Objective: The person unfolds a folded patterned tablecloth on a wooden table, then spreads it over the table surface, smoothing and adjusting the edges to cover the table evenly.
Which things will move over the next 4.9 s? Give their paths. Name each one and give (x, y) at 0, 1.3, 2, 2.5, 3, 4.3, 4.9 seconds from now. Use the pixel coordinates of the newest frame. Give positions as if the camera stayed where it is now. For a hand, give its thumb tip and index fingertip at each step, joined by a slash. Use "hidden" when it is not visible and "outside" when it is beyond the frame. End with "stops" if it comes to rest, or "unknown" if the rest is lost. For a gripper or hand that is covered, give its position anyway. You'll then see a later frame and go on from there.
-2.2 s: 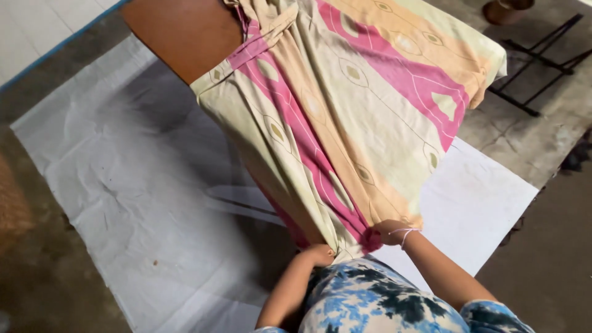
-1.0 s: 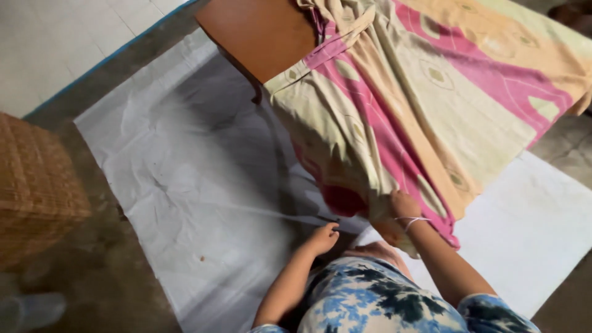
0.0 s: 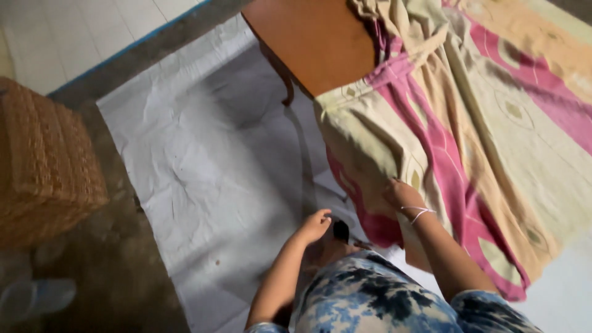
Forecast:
pink, peach and cream striped tablecloth: (472, 130) (463, 92) (452, 74) (454, 79) (461, 70) (413, 47) (401, 47)
left hand: (330, 218)/(330, 211) (329, 109)/(330, 94) (351, 132)/(355, 130) (358, 115)/(359, 102) (372, 113)/(370, 112) (305, 93)/(307, 100) (310, 76)/(320, 73)
right hand: (385, 189)/(387, 183) (353, 152)/(357, 150) (330, 133)/(347, 134) (366, 148)/(369, 145) (374, 143)/(376, 138) (306, 114)/(312, 109) (353, 108)/(355, 114)

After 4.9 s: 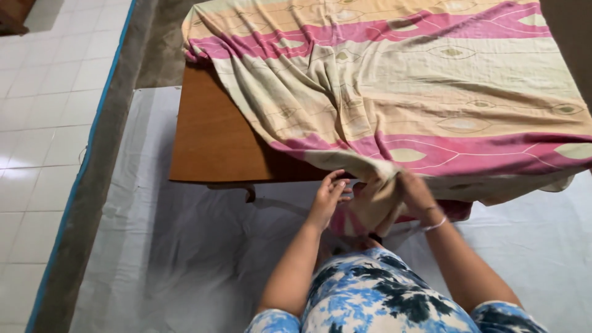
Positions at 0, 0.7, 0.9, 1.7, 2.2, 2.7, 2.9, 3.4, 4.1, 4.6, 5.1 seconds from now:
pink, peach and cream striped tablecloth: (379, 93) (401, 82) (403, 81) (407, 74) (400, 78) (394, 83) (397, 81) (379, 88) (348, 97) (306, 103) (288, 90)
left hand: (343, 183)/(341, 171) (337, 159)/(334, 156) (346, 156)/(338, 155) (357, 137)/(349, 139) (344, 148)/(346, 150) (316, 157)/(315, 158) (300, 167)/(299, 168) (214, 217)/(214, 220) (227, 209)/(228, 210) (173, 220)/(171, 215) (239, 185)/(243, 184)
right hand: (399, 168)/(394, 169) (386, 166)/(389, 153) (383, 176)/(383, 169) (385, 165)/(387, 166) (411, 127)/(412, 129) (426, 140)/(430, 137) (428, 144)/(435, 134) (428, 143)/(436, 132) (341, 167)/(345, 157) (286, 196)/(284, 192) (237, 166)/(238, 170)

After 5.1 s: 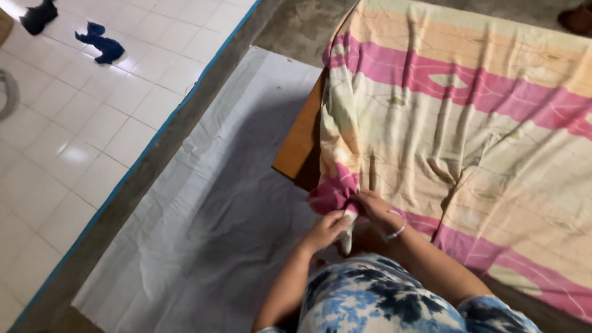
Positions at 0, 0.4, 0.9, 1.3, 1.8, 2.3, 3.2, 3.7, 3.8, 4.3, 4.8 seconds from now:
pink, peach and cream striped tablecloth: (458, 148) (465, 133) (439, 129) (399, 115) (389, 119) (389, 119) (372, 118) (365, 115) (368, 116) (391, 109) (417, 117)
left hand: (350, 219)/(351, 216) (335, 169)/(352, 178) (299, 154)/(297, 151) (254, 138)/(255, 133) (233, 135)/(230, 129) (242, 135)/(240, 127) (233, 117)/(237, 111) (218, 115)/(224, 114) (221, 113)/(228, 112) (274, 88)/(279, 89) (316, 81)/(320, 85)
right hand: (351, 194)/(348, 196) (348, 207)/(346, 207) (320, 195)/(316, 193) (269, 188)/(268, 184) (317, 185)/(320, 177) (291, 167)/(297, 167) (283, 158)/(288, 158) (290, 156)/(298, 161) (294, 152)/(301, 159) (305, 127)/(313, 136) (307, 121)/(316, 125)

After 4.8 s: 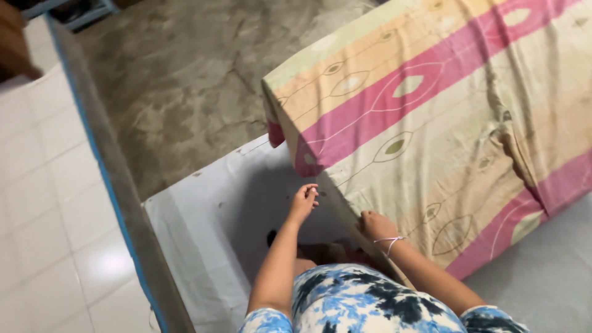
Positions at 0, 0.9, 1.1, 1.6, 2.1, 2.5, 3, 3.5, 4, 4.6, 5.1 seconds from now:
pink, peach and cream striped tablecloth: (449, 134) (430, 127) (428, 119) (419, 88) (423, 69) (398, 54) (367, 38) (379, 85) (404, 96) (409, 90) (403, 80)
left hand: (314, 188)/(317, 185) (282, 109)/(282, 114) (277, 102)/(278, 107) (272, 89)/(274, 75) (269, 84)/(276, 83) (249, 72)/(256, 75) (230, 29)/(240, 32) (271, 62)/(273, 66) (301, 72)/(296, 75) (303, 63)/(297, 69) (300, 66)/(298, 72)
right hand: (357, 226)/(365, 220) (328, 170)/(330, 171) (318, 163)/(322, 159) (308, 125)/(316, 130) (301, 94)/(311, 100) (293, 58)/(299, 74) (273, 49)/(279, 57) (280, 109)/(293, 109) (287, 116)/(287, 117) (278, 113)/(281, 117) (302, 93)/(303, 102)

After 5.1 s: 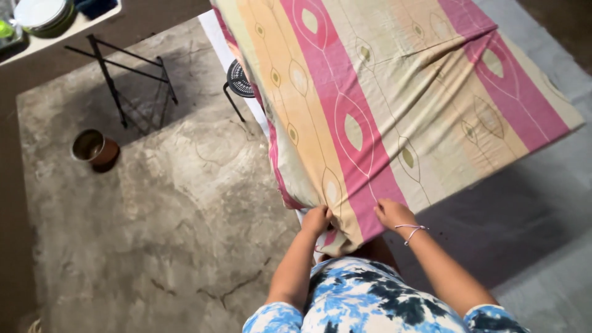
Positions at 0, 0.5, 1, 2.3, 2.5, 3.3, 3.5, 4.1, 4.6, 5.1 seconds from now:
pink, peach and cream striped tablecloth: (393, 102) (388, 105) (380, 97) (355, 59) (353, 56) (340, 54) (335, 53) (306, 6) outside outside
left hand: (332, 208)/(329, 212) (321, 212)/(319, 214) (291, 214)/(291, 215) (267, 106)/(268, 111) (266, 94)/(268, 101) (258, 101)/(258, 107) (247, 98)/(248, 104) (210, 34)/(214, 45) (220, 13)/(223, 25) outside/(223, 10)
right hand: (374, 208)/(378, 208) (425, 202)/(423, 209) (427, 197)/(437, 196) (288, 125)/(292, 125) (287, 122)/(290, 124) (276, 133)/(279, 138) (271, 121)/(275, 127) (239, 53)/(246, 51) (236, 42)/(246, 37) (242, 33)/(246, 39)

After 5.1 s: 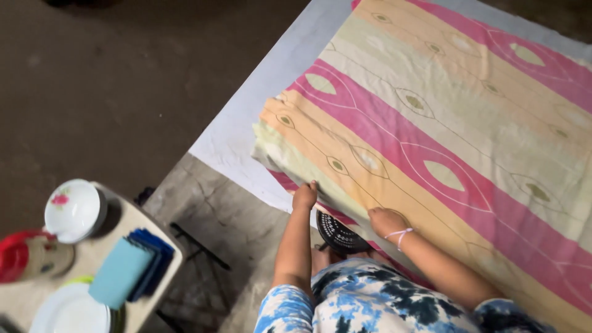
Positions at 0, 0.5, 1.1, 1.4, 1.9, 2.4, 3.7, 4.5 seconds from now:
pink, peach and cream striped tablecloth: (453, 143) (452, 152) (412, 156) (404, 151) (403, 137) (423, 136) (418, 120) (391, 116)
left hand: (313, 180)/(310, 187) (307, 179)/(304, 183) (276, 216)/(271, 221) (261, 179)/(257, 182) (264, 146)/(259, 144) (266, 137)/(261, 140) (277, 122)/(273, 124) (259, 115)/(258, 120)
right hand: (372, 217)/(373, 218) (360, 227)/(362, 226) (340, 238)/(344, 238) (317, 207)/(322, 204) (301, 177)/(309, 168) (295, 176)/(297, 173) (303, 145)/(305, 146) (293, 120)/(297, 126)

